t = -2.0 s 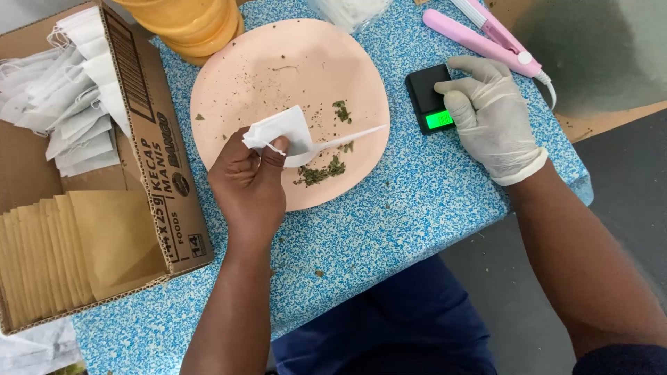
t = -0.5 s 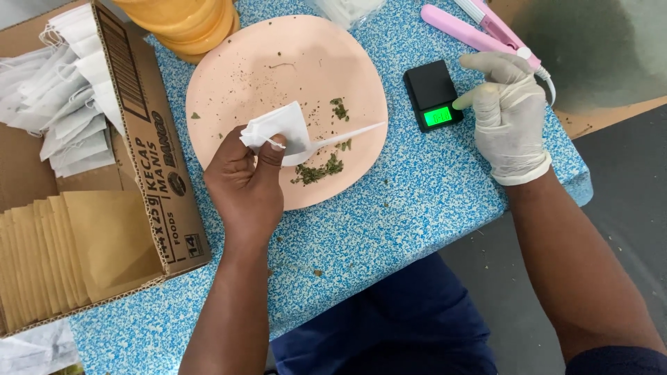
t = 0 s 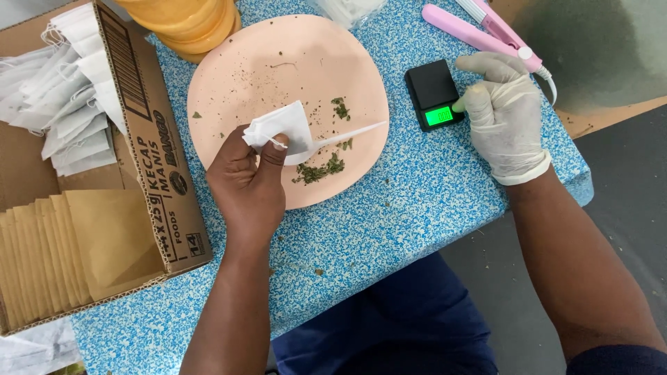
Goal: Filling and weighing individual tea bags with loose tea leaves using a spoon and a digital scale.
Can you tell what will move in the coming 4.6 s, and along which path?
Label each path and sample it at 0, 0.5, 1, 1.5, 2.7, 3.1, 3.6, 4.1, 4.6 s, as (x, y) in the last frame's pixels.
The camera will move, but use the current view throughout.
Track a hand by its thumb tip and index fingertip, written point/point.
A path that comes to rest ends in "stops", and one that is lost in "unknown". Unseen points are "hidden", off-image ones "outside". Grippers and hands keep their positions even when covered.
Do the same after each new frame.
white drawstring tea bag: (280, 126) (296, 134) (305, 132) (429, 60) (433, 73) stops
left hand: (280, 136)/(280, 130) (294, 143)/(293, 139) (303, 146)/(300, 137) (305, 146)/(292, 120) stops
right hand: (470, 88)/(455, 107) (373, 134)/(368, 111) (331, 146)/(320, 135) (451, 77)/(447, 68) (473, 56)/(467, 49) (472, 59)/(466, 52) (473, 59)/(465, 54) stops

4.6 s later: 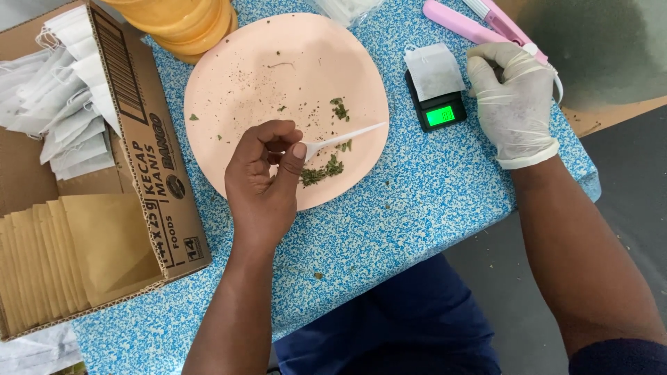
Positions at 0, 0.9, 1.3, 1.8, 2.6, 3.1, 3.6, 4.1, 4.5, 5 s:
white drawstring tea bag: (435, 71) (436, 76) (445, 40) (264, 135) (237, 133) (224, 133) (222, 132) (228, 133) stops
white plastic spoon: (330, 142) (330, 142) (330, 142) (322, 144) (308, 147) (315, 109) (303, 129) (359, 80) (367, 89) (326, 85)
left hand: (299, 147)/(291, 125) (298, 147)/(289, 128) (272, 140)/(260, 115) (266, 143)/(253, 106) (230, 132)/(205, 116) (215, 132)/(190, 114) (213, 131)/(190, 115) (217, 132)/(199, 120) stops
right hand: (475, 58)/(463, 52) (456, 68)/(460, 45) (442, 61)/(458, 30) (278, 150)/(265, 108) (325, 148)/(328, 135) (336, 100)/(334, 99) (363, 137)/(313, 119) (383, 69)/(381, 63) (378, 78)/(393, 89) (353, 82)/(335, 77)

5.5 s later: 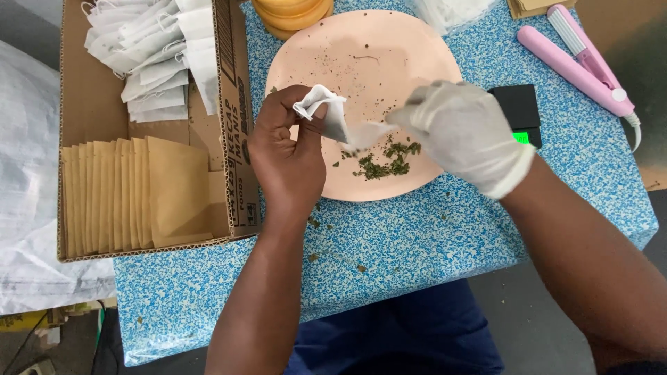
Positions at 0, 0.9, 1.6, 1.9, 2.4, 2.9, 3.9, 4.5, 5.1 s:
white drawstring tea bag: (327, 112) (364, 150) (374, 153) (352, 125) (351, 123) (376, 142) (382, 141) (349, 116) (346, 129)
white plastic spoon: (382, 128) (427, 135) (404, 156) (415, 138) (422, 129) (445, 101) (424, 102) (425, 107) (404, 150)
left hand: (318, 106)/(316, 96) (355, 142)/(354, 132) (364, 147)/(366, 134) (344, 122)/(343, 116) (342, 120)/(342, 112) (367, 140)/(363, 112) (370, 141)/(363, 101) (337, 113)/(321, 81) (329, 119)/(325, 76)
right hand: (387, 117)/(402, 116) (456, 150)/(454, 141) (419, 146)/(450, 158) (441, 139)/(423, 132) (451, 132)/(435, 122) (479, 100)/(463, 93) (475, 103)/(448, 96) (442, 101)/(447, 95) (442, 150)/(415, 148)

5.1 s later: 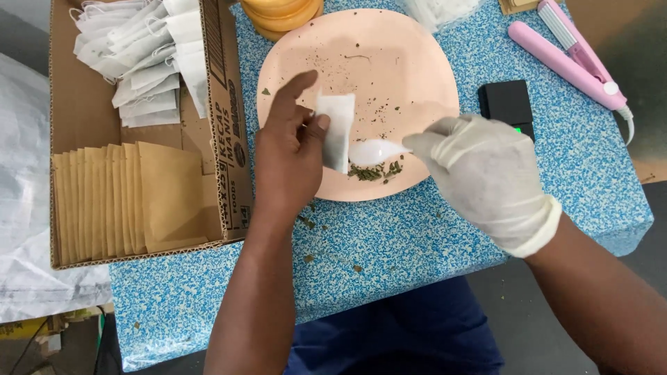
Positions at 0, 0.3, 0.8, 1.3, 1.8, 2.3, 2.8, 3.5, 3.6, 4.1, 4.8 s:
white drawstring tea bag: (336, 129) (334, 128) (331, 123) (329, 123) (352, 156) (351, 153) (345, 124) (368, 133) (368, 134) (355, 118) (370, 120)
white plastic spoon: (395, 149) (397, 151) (408, 162) (401, 144) (385, 135) (380, 161) (415, 122) (412, 93) (407, 94) (424, 105) (398, 153)
left hand: (318, 119)/(312, 76) (317, 117)/(311, 77) (314, 113)/(306, 74) (312, 112)/(302, 72) (336, 143)/(343, 103) (337, 136)/(343, 94) (329, 120)/(319, 87) (349, 130)/(341, 90) (345, 131)/(340, 89) (340, 120)/(323, 87) (362, 132)/(326, 84)
right hand: (433, 148)/(406, 146) (410, 146)/(417, 155) (434, 165)/(408, 153) (399, 153)/(411, 152) (421, 132)/(397, 126) (400, 157)/(385, 153) (446, 122)/(423, 114) (441, 89)/(426, 87) (439, 90)/(426, 84) (449, 109)/(436, 100) (392, 134)/(388, 118)

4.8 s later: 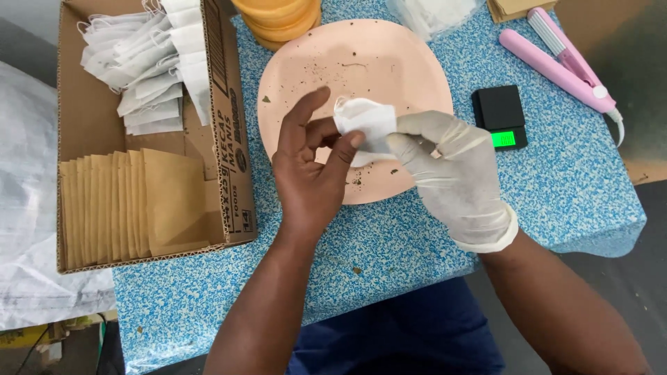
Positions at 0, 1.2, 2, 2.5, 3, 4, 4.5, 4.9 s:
white drawstring tea bag: (367, 125) (377, 144) (372, 140) (400, 120) (553, 65) (432, 114) (381, 126) (372, 124)
left hand: (359, 137)/(324, 92) (367, 142)/(366, 131) (357, 135)/(350, 127) (374, 145)/(368, 122) (372, 141)/(369, 123) (394, 156)/(392, 128) (372, 144)/(369, 133) (363, 141)/(356, 129)
right hand: (389, 138)/(384, 123) (399, 157)/(403, 140) (393, 161)/(392, 138) (420, 146)/(423, 130) (564, 93)/(566, 81) (451, 144)/(454, 122) (460, 133)/(458, 116) (550, 112)/(528, 97)

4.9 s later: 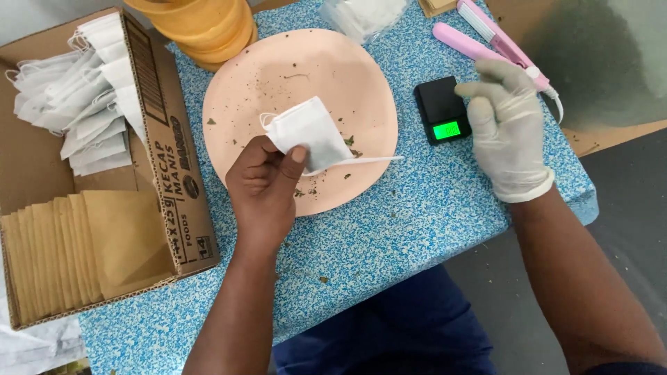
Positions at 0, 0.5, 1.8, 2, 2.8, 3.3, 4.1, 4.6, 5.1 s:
white drawstring tea bag: (308, 135) (309, 135) (310, 135) (314, 136) (323, 139) (455, 69) (446, 83) stops
left hand: (301, 153)/(294, 142) (302, 152)/(294, 146) (302, 154)/(295, 144) (307, 156)/(301, 143) (317, 159)/(312, 145) stops
right hand: (474, 102)/(458, 89) (461, 106)/(445, 98) (463, 104)/(446, 100) (512, 96)/(487, 68) (336, 158)/(328, 133) (459, 89)/(460, 60) (455, 94)/(464, 71) (494, 69)/(490, 57) (492, 71)/(486, 61)

